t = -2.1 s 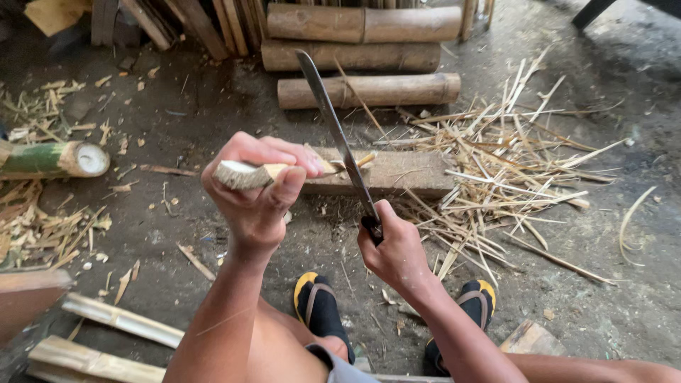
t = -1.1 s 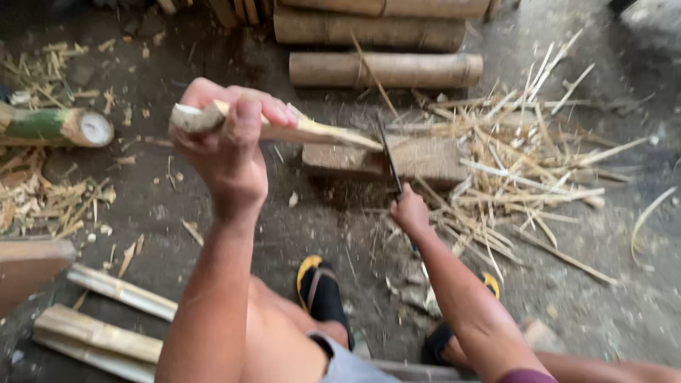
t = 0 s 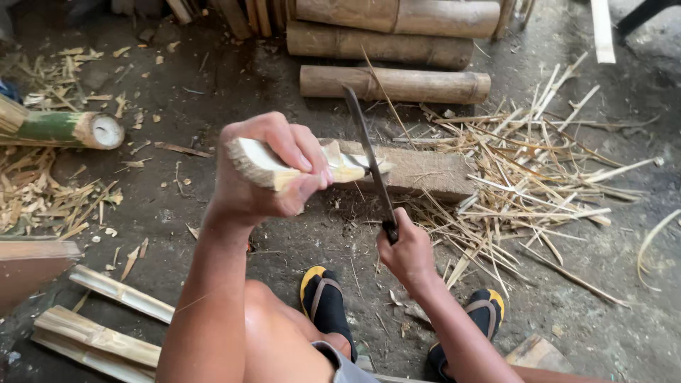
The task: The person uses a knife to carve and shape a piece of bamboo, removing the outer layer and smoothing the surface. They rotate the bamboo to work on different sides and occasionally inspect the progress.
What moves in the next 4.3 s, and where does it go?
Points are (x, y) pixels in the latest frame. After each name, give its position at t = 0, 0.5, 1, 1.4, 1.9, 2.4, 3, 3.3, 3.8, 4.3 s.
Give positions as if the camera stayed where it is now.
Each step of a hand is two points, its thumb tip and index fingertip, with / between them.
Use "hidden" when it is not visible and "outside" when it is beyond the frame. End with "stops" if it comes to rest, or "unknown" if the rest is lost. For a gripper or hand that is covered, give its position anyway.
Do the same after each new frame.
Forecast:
long machete knife: (372, 165) (381, 161) (393, 189) (385, 165) (396, 183) (434, 206) (431, 221) (433, 213) (392, 171) (386, 170)
split bamboo slat: (319, 165) (310, 143) (316, 159) (317, 151) (344, 154) (334, 204) (369, 101) (368, 128) (349, 161) (338, 155)
left hand: (321, 176)/(297, 165) (301, 131)/(285, 137) (308, 141)/(292, 143) (323, 159)/(297, 143) (348, 157)/(327, 145) (360, 169)/(348, 159) (396, 121)/(391, 127) (396, 122)/(387, 101) (287, 110)/(299, 138) (276, 94)/(288, 125)
right hand: (377, 224)/(384, 227) (389, 210)/(396, 206) (396, 220)/(402, 212) (390, 207)/(398, 204) (397, 220)/(404, 215) (423, 237)/(429, 233) (416, 252)/(431, 241) (422, 248)/(432, 236) (394, 230)/(402, 220) (393, 213)/(405, 202)

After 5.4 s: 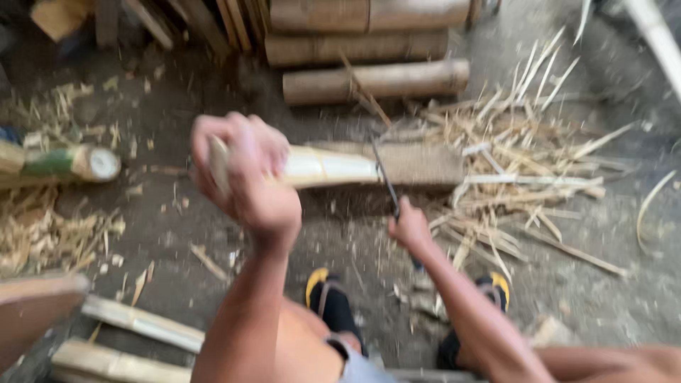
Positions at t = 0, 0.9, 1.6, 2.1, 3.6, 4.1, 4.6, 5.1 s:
long machete knife: (388, 186) (342, 172) (360, 166) (360, 161) (337, 177) (337, 164) (378, 183) (333, 177)
split bamboo slat: (303, 167) (312, 195) (302, 188) (299, 175) (331, 207) (311, 194) (298, 188) (307, 187)
left hand: (235, 142)/(258, 147) (262, 194)/(260, 198) (240, 174)/(241, 184) (249, 168)/(249, 178) (307, 194)/(319, 206) (269, 169)/(282, 196) (241, 157)/(262, 184) (252, 161)/(268, 190)
right hand: (391, 215)/(401, 204) (369, 249)/(376, 242) (370, 214)/(379, 204) (369, 216)/(373, 198) (378, 260)/(388, 253) (373, 236)/(380, 228) (380, 220)/(389, 213) (373, 250)/(379, 241)

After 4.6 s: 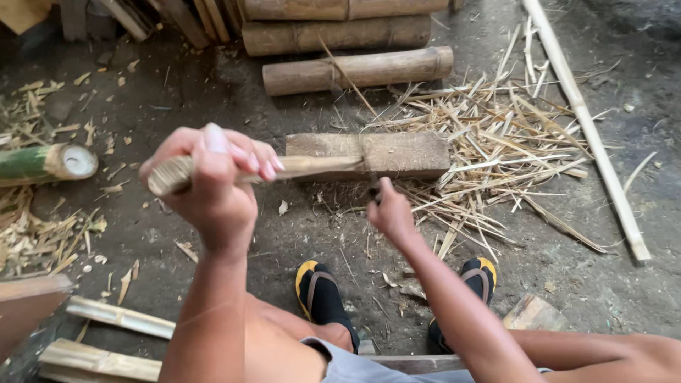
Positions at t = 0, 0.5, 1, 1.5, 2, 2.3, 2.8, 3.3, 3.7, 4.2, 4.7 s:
long machete knife: (367, 165) (320, 159) (335, 158) (391, 168) (310, 139) (350, 148) (355, 153) (370, 162) (395, 190) (355, 156) (366, 163)
split bamboo slat: (279, 168) (288, 167) (287, 169) (278, 161) (287, 155) (275, 155) (264, 155) (272, 145) (287, 141) (299, 141) (282, 138)
left hand: (215, 137)/(240, 165) (227, 140)/(247, 171) (210, 147)/(237, 176) (180, 147)/(208, 176) (217, 133)/(239, 161) (196, 131)/(221, 161) (172, 120)/(198, 150) (183, 96)/(217, 131) (227, 119)/(232, 103) (279, 119)/(252, 118) (255, 105)/(234, 110)
right hand: (370, 203)/(379, 195) (362, 232)/(368, 223) (372, 225)/(377, 213) (390, 211)/(399, 198) (352, 217)/(357, 206) (372, 214)/(375, 208) (377, 211)/(379, 199) (376, 199)/(384, 191) (391, 211)/(399, 207) (370, 215)/(374, 210) (378, 205)/(387, 195)

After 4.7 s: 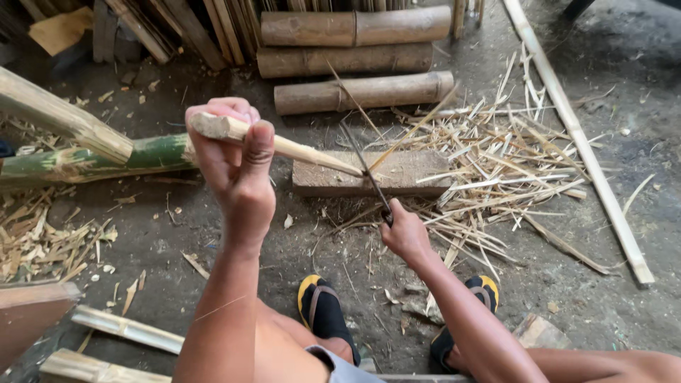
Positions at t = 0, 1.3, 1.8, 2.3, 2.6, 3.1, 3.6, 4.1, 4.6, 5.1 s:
long machete knife: (368, 176) (335, 157) (374, 181) (332, 148) (335, 155) (335, 158) (371, 181) (382, 187) (370, 186) (366, 207)
split bamboo slat: (287, 148) (288, 151) (288, 148) (303, 152) (287, 150) (278, 139) (275, 140) (253, 144) (214, 132) (215, 241)
left hand: (262, 118)/(243, 122) (265, 125)/(241, 129) (253, 119)/(232, 124) (278, 126)/(252, 131) (247, 117)/(226, 127) (236, 112)/(219, 123) (219, 102)/(209, 111) (314, 146)/(303, 141) (238, 133)/(252, 142) (250, 249)/(258, 255)
right hand: (380, 217)/(389, 207) (370, 223)/(373, 213) (381, 214)/(389, 204) (361, 226)/(368, 217) (367, 226)/(371, 219) (367, 229)/(374, 220) (382, 217)/(389, 209) (393, 222)/(403, 209) (366, 210)/(367, 207) (270, 258)/(269, 250)

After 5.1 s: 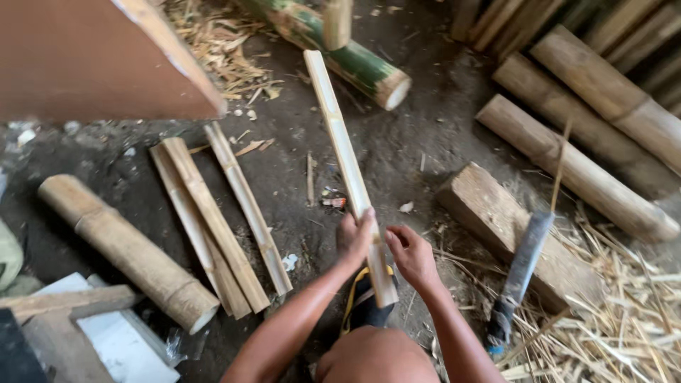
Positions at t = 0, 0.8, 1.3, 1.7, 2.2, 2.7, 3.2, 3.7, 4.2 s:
split bamboo slat: (351, 181) (429, 268) (436, 227) (471, 233) (478, 234) (474, 238) (369, 171) (236, 218) (219, 224)
left hand: (372, 210)/(370, 219) (433, 267)/(412, 209) (486, 196)/(467, 146) (492, 196)/(475, 148) (496, 203)/(479, 156) (492, 211)/(477, 165) (422, 191)/(419, 180) (267, 236)/(229, 235) (407, 221)/(407, 205)
right hand: (389, 232)/(390, 225) (451, 230)/(453, 207) (445, 164)/(449, 146) (447, 163)/(451, 147) (451, 170)/(456, 157) (448, 178)/(452, 167) (428, 203)/(423, 182) (301, 283)/(303, 263) (424, 216)/(422, 209)

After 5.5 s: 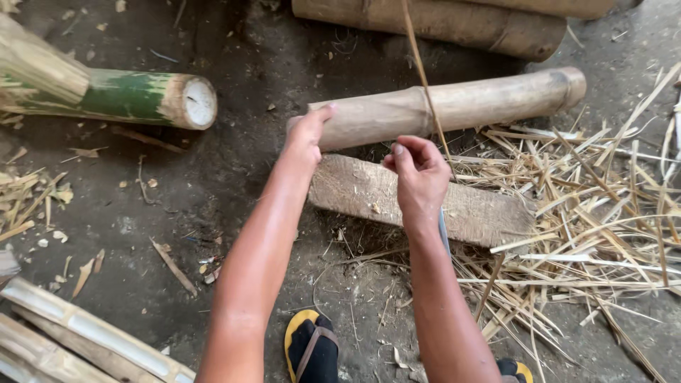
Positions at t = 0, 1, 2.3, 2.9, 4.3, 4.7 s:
long machete knife: (444, 234) (425, 280) (431, 194) (480, 148) (438, 151) (643, 186)
dry brown bamboo tube: (438, 109) (404, 232) (360, 331) (361, 366) outside outside
left hand: (334, 107)/(324, 114) (420, 226)/(369, 170) (408, 368)/(332, 267) outside/(323, 300) outside outside
right hand: (397, 146)/(395, 140) (419, 341)/(425, 329) (412, 314)/(438, 270) outside/(487, 365) (417, 276)/(432, 275) (466, 351)/(482, 349)

